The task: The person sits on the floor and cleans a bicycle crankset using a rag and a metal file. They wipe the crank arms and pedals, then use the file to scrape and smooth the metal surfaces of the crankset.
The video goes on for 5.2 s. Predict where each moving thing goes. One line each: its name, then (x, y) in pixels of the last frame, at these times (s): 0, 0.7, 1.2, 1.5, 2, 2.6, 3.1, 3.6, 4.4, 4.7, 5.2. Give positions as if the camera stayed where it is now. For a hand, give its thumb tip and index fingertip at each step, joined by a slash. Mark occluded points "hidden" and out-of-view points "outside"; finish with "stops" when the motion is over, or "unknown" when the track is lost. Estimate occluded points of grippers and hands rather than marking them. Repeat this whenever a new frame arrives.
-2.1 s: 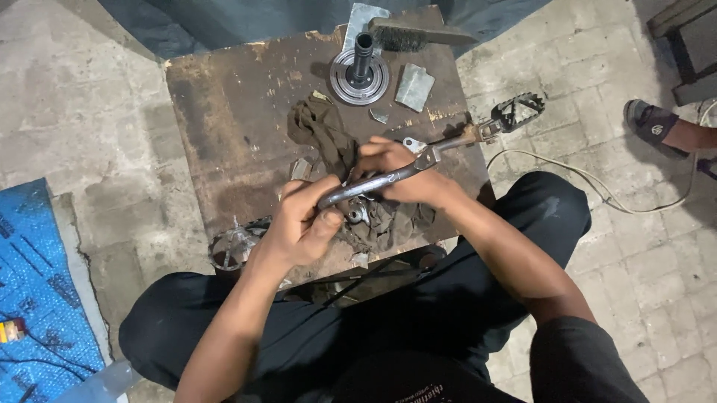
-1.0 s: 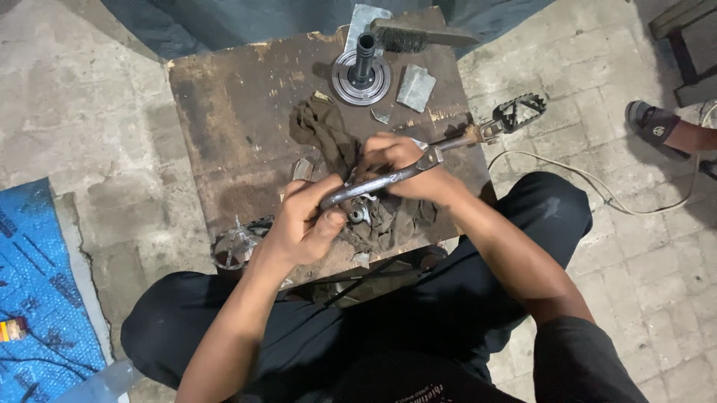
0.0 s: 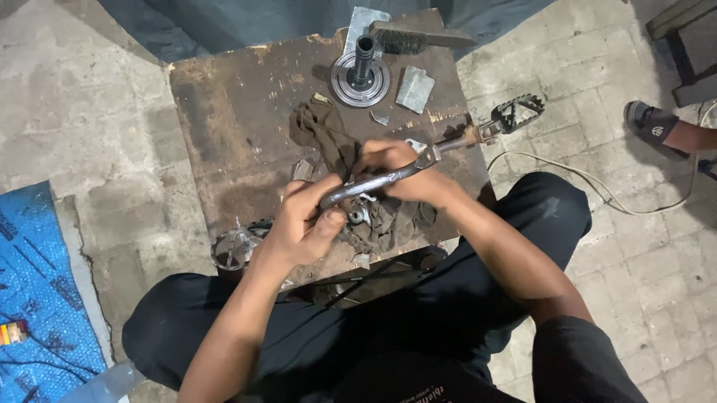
metal crank bar with toothed pedals: (387, 182) (388, 183) (388, 183) (388, 184) (386, 181) (388, 183) (386, 182) (386, 183) (383, 180) (376, 180) (370, 169)
left hand: (341, 209)/(343, 219) (345, 211)/(341, 219) (344, 210)/(345, 219) (345, 212)/(343, 221) (339, 209)/(341, 217) (341, 212)/(343, 220) (337, 213)/(340, 220) (339, 216)/(342, 221) (333, 211)/(347, 216) (336, 213)/(349, 216) (348, 194)/(330, 195)
right hand: (361, 179)/(362, 175) (362, 172)/(371, 176) (372, 176)/(374, 179) (367, 173)/(377, 176) (367, 182)/(371, 183) (378, 169)/(380, 170) (375, 182)/(379, 183) (390, 179)/(394, 178) (390, 174)/(384, 173) (372, 183)/(359, 171) (386, 166)/(390, 159)

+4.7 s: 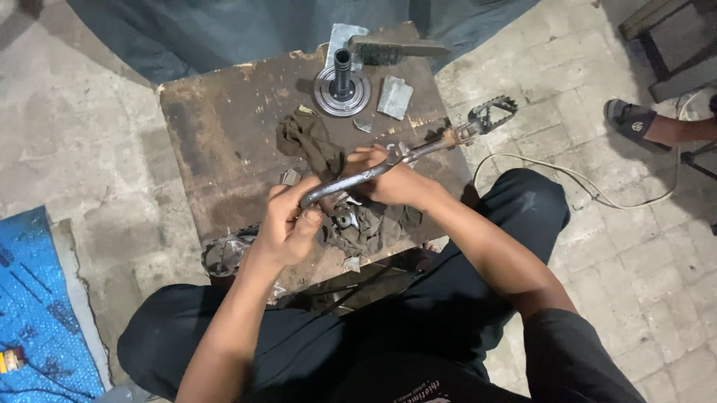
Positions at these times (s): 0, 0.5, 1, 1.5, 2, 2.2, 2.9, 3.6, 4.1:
metal crank bar with toothed pedals: (358, 182) (356, 175) (365, 178) (373, 179) (375, 191) (371, 196) (363, 210) (386, 197) (388, 197)
small flat metal blade: hidden hidden hidden hidden hidden hidden hidden (418, 313) (401, 341)
left hand: (315, 208)/(331, 214) (329, 194)/(313, 196) (327, 235)/(301, 252) (331, 242)/(308, 234) (284, 294)/(254, 250) (252, 333)/(216, 298) (213, 286)/(211, 271) (216, 254)/(243, 261) (236, 254)/(242, 265)
right hand: (358, 188)/(345, 177) (368, 169)/(371, 163) (376, 188)/(380, 185) (419, 184)/(422, 179) (431, 207)/(430, 200) (396, 240)/(394, 242) (361, 269)/(369, 275) (414, 351)/(403, 329) (383, 363)/(378, 355)

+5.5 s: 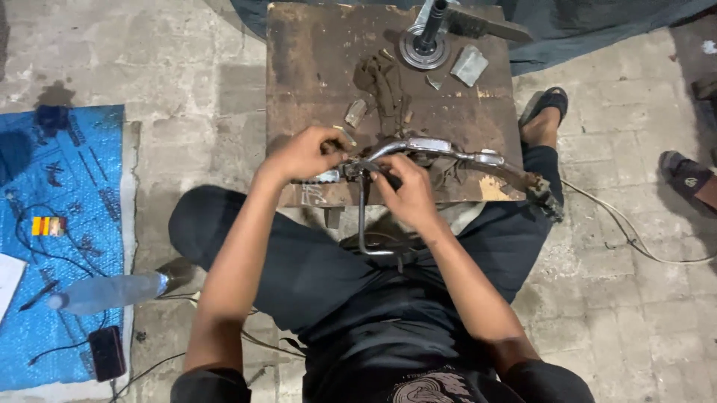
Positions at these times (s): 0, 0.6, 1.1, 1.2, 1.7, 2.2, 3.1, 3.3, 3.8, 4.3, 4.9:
metal crank bar with toothed pedals: (437, 147) (421, 154) (448, 140) (443, 134) (440, 134) (441, 144) (440, 145) (441, 144) (419, 144) stops
small flat metal blade: (388, 177) (370, 142) (403, 162) (393, 171) (382, 165) (391, 177) (411, 184) (419, 183) (436, 136) (445, 134) (442, 133)
left hand: (343, 159)/(349, 153) (347, 143)/(354, 142) (348, 151)/(357, 144) (351, 145)/(359, 142) (350, 160)/(353, 150) (352, 165)/(349, 157) (357, 167)/(353, 161) (358, 168)/(351, 161) (424, 160)/(404, 131) (415, 155)/(400, 125) (418, 156)/(402, 125)
right hand: (372, 176)/(372, 164) (383, 142)/(377, 142) (394, 163)/(392, 156) (383, 170)/(381, 162) (372, 160)/(373, 160) (378, 168)/(377, 173) (398, 174)/(396, 178) (402, 173)/(405, 174) (432, 144)/(432, 142) (439, 143)/(441, 138) (430, 139)/(436, 135)

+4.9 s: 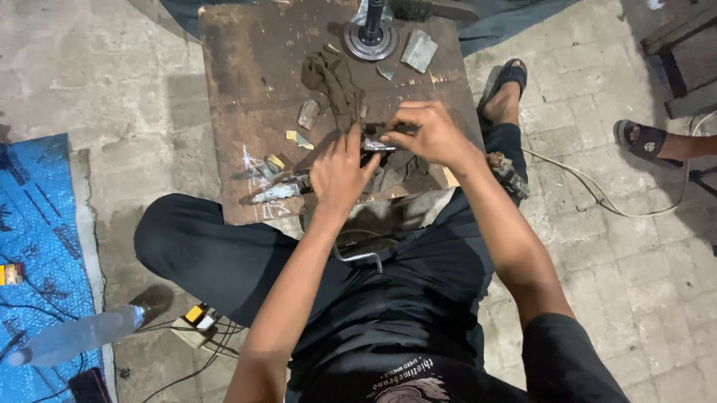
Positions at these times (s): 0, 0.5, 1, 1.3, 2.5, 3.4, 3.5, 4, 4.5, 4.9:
metal crank bar with toothed pedals: (381, 144) (383, 145) (382, 145) (379, 141) (387, 147) (387, 147) (387, 147) (383, 138) (352, 131) (350, 127)
small flat metal blade: (394, 132) (394, 129) (452, 108) (444, 113) (454, 129) (464, 109) (470, 113) (434, 120) (398, 127) (393, 124)
left hand: (377, 155)/(355, 127) (378, 158)/(355, 128) (355, 160)/(340, 125) (356, 157)/(338, 124) (192, 133)/(215, 136) (228, 160)/(196, 159) (200, 175)/(205, 191) (331, 244)/(341, 251) (296, 222)/(299, 234) (288, 206)/(284, 221)
right hand: (383, 140)/(388, 134) (386, 138)/(390, 131) (451, 110)/(458, 113) (444, 121)/(448, 118) (451, 114)/(456, 117) (465, 98)/(465, 102) (468, 105)/(469, 109) (439, 118)/(445, 130) (405, 126)/(409, 137) (398, 122)/(404, 135)

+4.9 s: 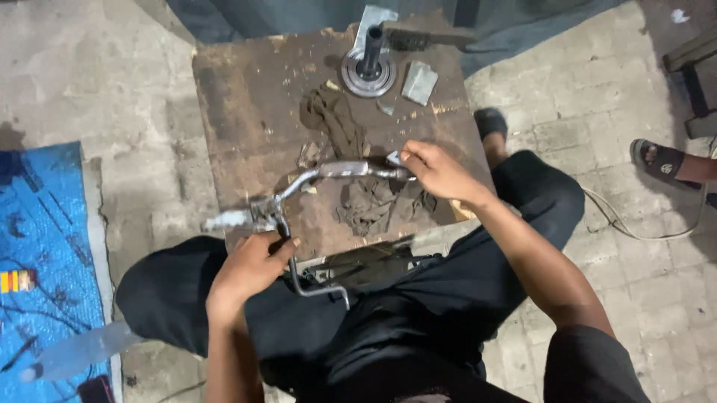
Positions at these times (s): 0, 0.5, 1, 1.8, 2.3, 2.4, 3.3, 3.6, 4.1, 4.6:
metal crank bar with toothed pedals: (352, 169) (327, 149) (319, 131) (330, 128) (340, 118) stops
small flat metal blade: (398, 159) (369, 125) (366, 112) (428, 85) (409, 110) (402, 112) (407, 108) (404, 109) (412, 110) (411, 119)
left hand: (290, 241)/(286, 252) (300, 242)/(285, 249) (266, 214)/(248, 227) (337, 141)/(335, 133) (345, 131)/(363, 118) stops
right hand: (402, 158)/(408, 169) (375, 123)/(384, 132) (373, 112)/(378, 124) (425, 84)/(423, 86) (413, 116)/(411, 104) (409, 119)/(405, 105) (408, 117)/(404, 99) (407, 119)/(403, 101) (419, 119)/(409, 99) (416, 118)/(406, 108)

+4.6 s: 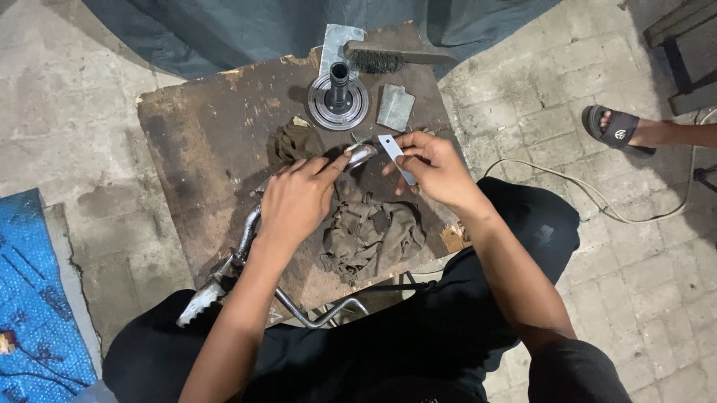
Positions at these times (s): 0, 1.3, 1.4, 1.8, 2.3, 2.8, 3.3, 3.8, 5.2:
metal crank bar with toothed pedals: (314, 175) (313, 175) (313, 174) (315, 176) (316, 175) (316, 174) (317, 174) (312, 177) (302, 187)
small flat metal blade: (397, 159) (408, 143) (409, 140) (411, 144) (400, 135) (394, 150) (395, 143) (394, 142) (364, 162)
left hand: (324, 178)/(344, 160) (325, 178)/(343, 159) (326, 177)/(344, 159) (329, 176)/(341, 159) (331, 176)/(340, 160) (331, 176)/(341, 159) (332, 177)/(337, 165) (331, 180)/(327, 161) (292, 206)/(288, 192)
right hand: (402, 158)/(390, 147) (405, 155)/(410, 141) (405, 151)/(412, 136) (402, 153)/(413, 140) (403, 157)/(404, 143) (396, 170)/(392, 136) (397, 164)/(393, 139) (398, 160)/(396, 142) (357, 158)/(362, 182)

